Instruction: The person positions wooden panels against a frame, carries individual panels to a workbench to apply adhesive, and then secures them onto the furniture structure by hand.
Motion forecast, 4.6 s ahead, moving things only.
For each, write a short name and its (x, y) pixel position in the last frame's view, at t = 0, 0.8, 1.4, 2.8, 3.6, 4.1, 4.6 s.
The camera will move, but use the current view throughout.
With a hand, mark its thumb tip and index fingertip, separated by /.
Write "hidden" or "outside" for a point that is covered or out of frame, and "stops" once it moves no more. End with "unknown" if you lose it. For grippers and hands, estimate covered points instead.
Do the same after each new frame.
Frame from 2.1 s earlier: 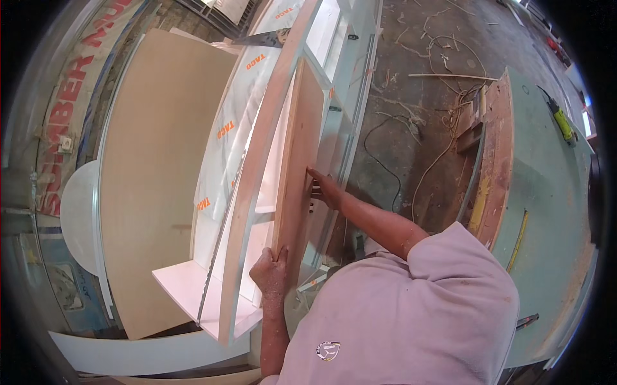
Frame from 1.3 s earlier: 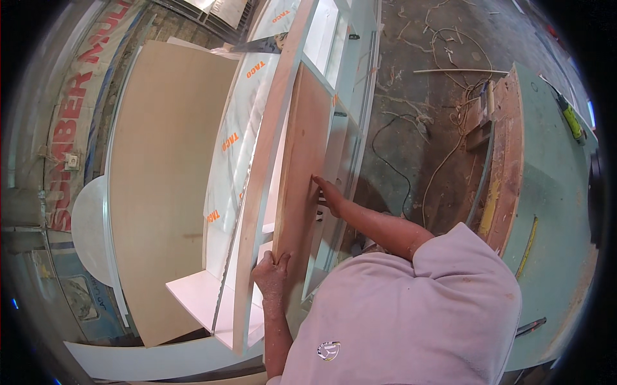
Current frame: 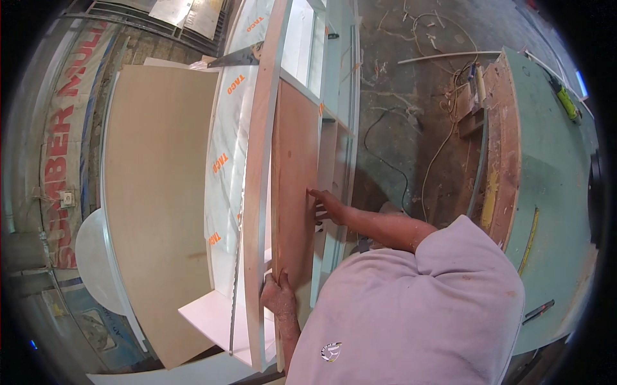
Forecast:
plywood panel: (295, 188) (296, 187) (297, 186) (300, 188) (327, 271) (341, 345) (317, 347)
left hand: (286, 272)/(278, 279) (285, 280)/(280, 294) (283, 280)/(281, 288) (282, 276)/(275, 277) (332, 300)/(329, 305) (331, 361)/(326, 368) (398, 346)/(405, 342)
right hand: (310, 189)/(310, 197) (312, 186)/(309, 204) (312, 186)/(308, 198) (309, 190)/(310, 189) (337, 246)/(326, 246) (340, 316)/(331, 313) (313, 339)/(303, 333)

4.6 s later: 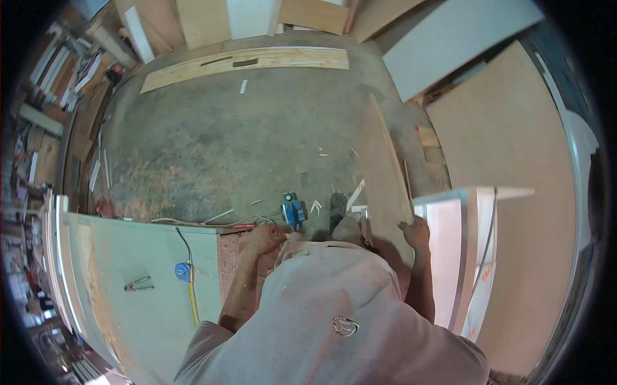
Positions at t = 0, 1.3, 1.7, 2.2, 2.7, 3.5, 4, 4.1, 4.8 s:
plywood panel: (388, 197) (296, 79) (198, 68) (89, 136) (75, 189) (81, 244) (91, 256) (91, 258) (86, 257)
left hand: (288, 238)/(279, 233) (239, 138)/(238, 148) (168, 108)/(173, 118) (100, 161)/(112, 161) (90, 211)/(92, 211) (89, 242)/(93, 243) (98, 253)/(102, 252) (101, 250)/(104, 248) (111, 258)/(111, 246)
right hand: (397, 223)/(408, 217) (321, 87)/(327, 83) (220, 60)/(224, 55) (109, 89)/(111, 88) (64, 162)/(64, 166) (78, 262)/(80, 265) (86, 273)/(89, 276) (85, 272)/(88, 274) (73, 248)/(72, 252)

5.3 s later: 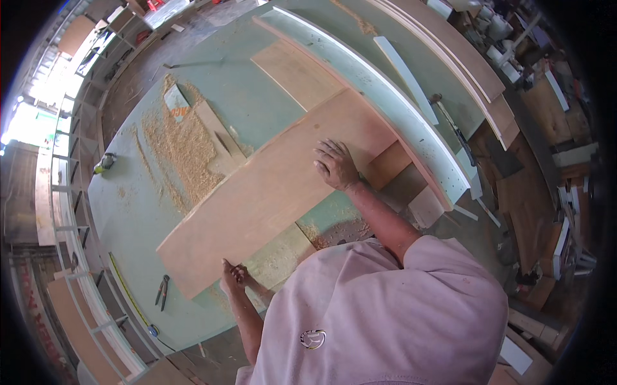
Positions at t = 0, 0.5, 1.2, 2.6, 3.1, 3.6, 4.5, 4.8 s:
plywood panel: (277, 191) (252, 204) (251, 198) (262, 191) (257, 194) (249, 193) (259, 182) (245, 185)
left hand: (221, 259)/(231, 266) (229, 259)/(240, 265) (225, 330)/(231, 323) (181, 275)/(178, 283) (184, 274)/(185, 285) (179, 267)/(182, 278) (173, 260)/(178, 270) (172, 258)/(177, 269)
right hand: (318, 163)/(318, 151) (314, 159)/(312, 146) (327, 152)/(325, 140) (310, 165)/(315, 150) (316, 163)/(319, 152) (310, 155)/(313, 144) unknown

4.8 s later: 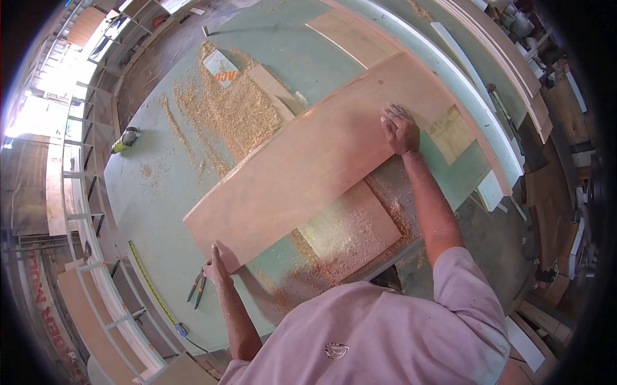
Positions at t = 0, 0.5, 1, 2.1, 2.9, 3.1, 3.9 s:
plywood panel: (316, 159) (314, 159) (311, 155) (307, 142) (295, 138) (294, 136) (288, 130)
left hand: (213, 246)/(216, 258) (212, 243)/(214, 256) (208, 240)/(212, 252) (201, 233)/(203, 244) (197, 224)/(198, 238) (196, 223)/(197, 237) (201, 221)/(190, 230)
right hand: (385, 118)/(386, 109) (383, 116)/(384, 107) (380, 113)/(381, 103) (370, 103)/(372, 95) (364, 95)/(365, 87) (362, 93)/(364, 85) (354, 85)/(356, 78)

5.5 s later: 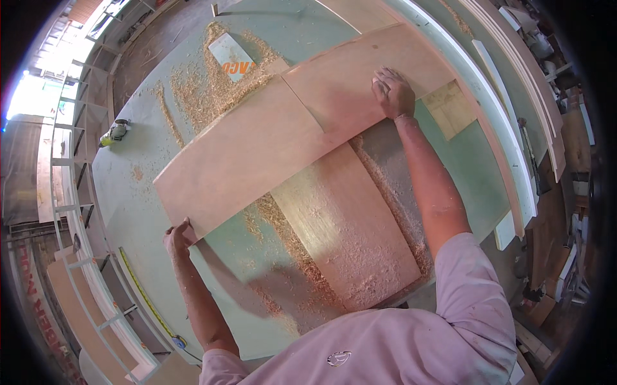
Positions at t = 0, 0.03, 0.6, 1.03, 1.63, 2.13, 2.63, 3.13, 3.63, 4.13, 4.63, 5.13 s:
plywood panel: (301, 117) (301, 118) (300, 115) (300, 113) (300, 110) (299, 109) (300, 107) (300, 107) (345, 59) (328, 44) (336, 43) (313, 15)
plywood offcut: hidden hidden hidden hidden hidden hidden hidden hidden (237, 153) (222, 178) (226, 179) (221, 181)
left hand: (186, 219)/(178, 227) (186, 219)/(178, 227) (184, 216)/(176, 224) (183, 214)/(175, 221) (181, 210)/(172, 218) (180, 209)/(172, 218) (180, 209)/(172, 217) (179, 210)/(172, 219) (179, 212)/(170, 220) (168, 242)/(165, 246) (170, 244)/(167, 249) (168, 262)/(165, 268)
right hand: (376, 80)/(378, 72) (376, 80)/(378, 72) (373, 77)/(375, 68) (371, 75)/(373, 66) (368, 73)/(372, 65) (365, 71)/(368, 63) (364, 72)/(368, 64) (360, 69)/(365, 61) (348, 57)/(353, 49) (330, 41)/(335, 34) (273, 63)/(285, 37) (261, 26)/(270, 5)

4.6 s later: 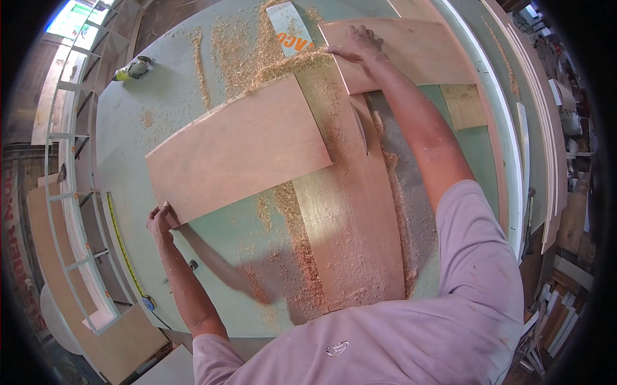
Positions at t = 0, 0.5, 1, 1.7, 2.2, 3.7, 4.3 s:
plywood panel: (400, 55) (395, 22) (504, 44) (535, 195) (513, 291) outside (144, 358)
plywood offcut: (241, 149) (236, 151) (222, 150) stops
left hand: (165, 203)/(160, 206) (159, 221)/(153, 225) (202, 270)/(204, 269) (235, 311)/(239, 296) (228, 317)/(231, 299) outside/(198, 379) (145, 358)/(145, 351)
right hand: (331, 49)/(351, 28) (339, 10)/outside (522, 45)/(526, 35) (553, 234)/(548, 229) (505, 348)/(513, 326) outside (164, 370)/(153, 365)

